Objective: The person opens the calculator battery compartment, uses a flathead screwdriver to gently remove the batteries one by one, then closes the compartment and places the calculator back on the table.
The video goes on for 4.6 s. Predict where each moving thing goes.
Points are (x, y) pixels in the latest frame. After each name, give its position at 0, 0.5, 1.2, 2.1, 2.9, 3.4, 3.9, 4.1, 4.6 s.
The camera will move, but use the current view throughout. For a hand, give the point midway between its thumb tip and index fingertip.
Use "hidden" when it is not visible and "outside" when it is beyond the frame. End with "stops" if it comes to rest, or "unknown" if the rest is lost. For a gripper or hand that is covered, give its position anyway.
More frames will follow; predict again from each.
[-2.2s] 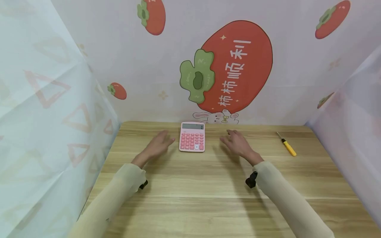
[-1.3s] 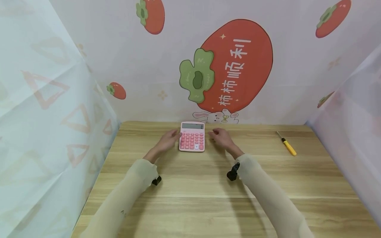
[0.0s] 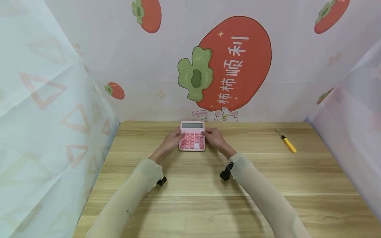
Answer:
pink calculator: (192, 136) (195, 140) (198, 143) (200, 144) stops
left hand: (180, 131) (184, 135) (186, 139) (188, 140) (188, 143) (189, 143) stops
right hand: (199, 133) (201, 137) (204, 141) (208, 138) (207, 133) stops

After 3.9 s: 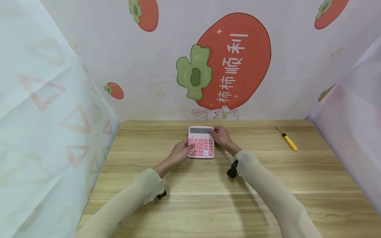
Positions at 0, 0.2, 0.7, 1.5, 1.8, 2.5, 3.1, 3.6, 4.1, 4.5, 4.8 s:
pink calculator: (201, 142) (201, 142) (201, 142) (200, 139) (199, 139) (199, 137) (198, 137) (198, 137) (198, 136) (195, 135) (194, 134)
left hand: (190, 141) (190, 140) (189, 139) (194, 139) (196, 140) (196, 141) (199, 143) (198, 141) (197, 138) stops
right hand: (207, 132) (207, 132) (207, 131) (206, 127) (204, 127) (200, 128) (198, 128) (195, 129) stops

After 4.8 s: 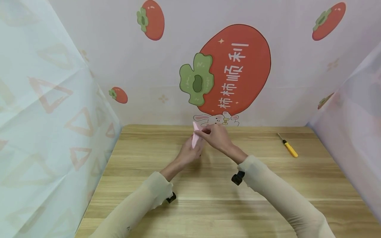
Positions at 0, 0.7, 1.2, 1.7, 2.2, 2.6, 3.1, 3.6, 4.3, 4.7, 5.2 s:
pink calculator: (196, 138) (196, 139) (197, 139) (197, 140) (199, 141) (199, 143) (200, 145) (199, 146) (200, 150) stops
small pink battery cover: hidden hidden hidden hidden (199, 134) (199, 136) (200, 137) (200, 138) (199, 143) (199, 146) (198, 146)
left hand: (197, 139) (195, 140) (194, 139) (195, 140) (196, 140) (195, 142) (193, 144) (190, 143) (190, 147) stops
right hand: (194, 133) (198, 135) (201, 136) (199, 135) (200, 135) (202, 138) (204, 140) (205, 140) (205, 145) (204, 148) (204, 149)

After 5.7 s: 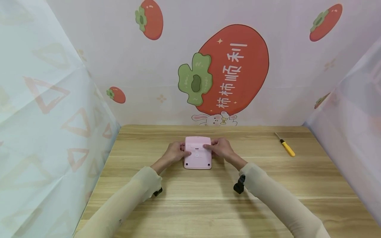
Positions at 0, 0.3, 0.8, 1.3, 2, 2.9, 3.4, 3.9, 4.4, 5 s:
right hand: (203, 149) (203, 150) (203, 151) (203, 152) (204, 150) (202, 144) (198, 147) (194, 148) stops

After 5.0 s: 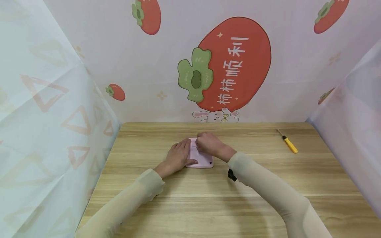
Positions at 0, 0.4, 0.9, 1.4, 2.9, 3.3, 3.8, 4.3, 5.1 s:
small pink battery cover: (195, 144) (196, 143) (195, 142) (195, 141) (202, 131) (210, 128) (220, 127) (232, 129) (246, 132)
right hand: (195, 148) (196, 148) (196, 149) (196, 148) (199, 134) (207, 131) (217, 131) (228, 132) (245, 134)

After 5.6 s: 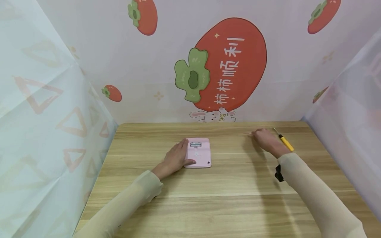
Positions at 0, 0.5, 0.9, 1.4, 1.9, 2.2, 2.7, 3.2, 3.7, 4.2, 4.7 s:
small pink battery cover: (251, 135) (253, 137) (253, 138) (254, 140) stops
right hand: (250, 137) (251, 139) (253, 140) (253, 142) (254, 143) (254, 143) (256, 140) (264, 134) (274, 135) (279, 139) (280, 141)

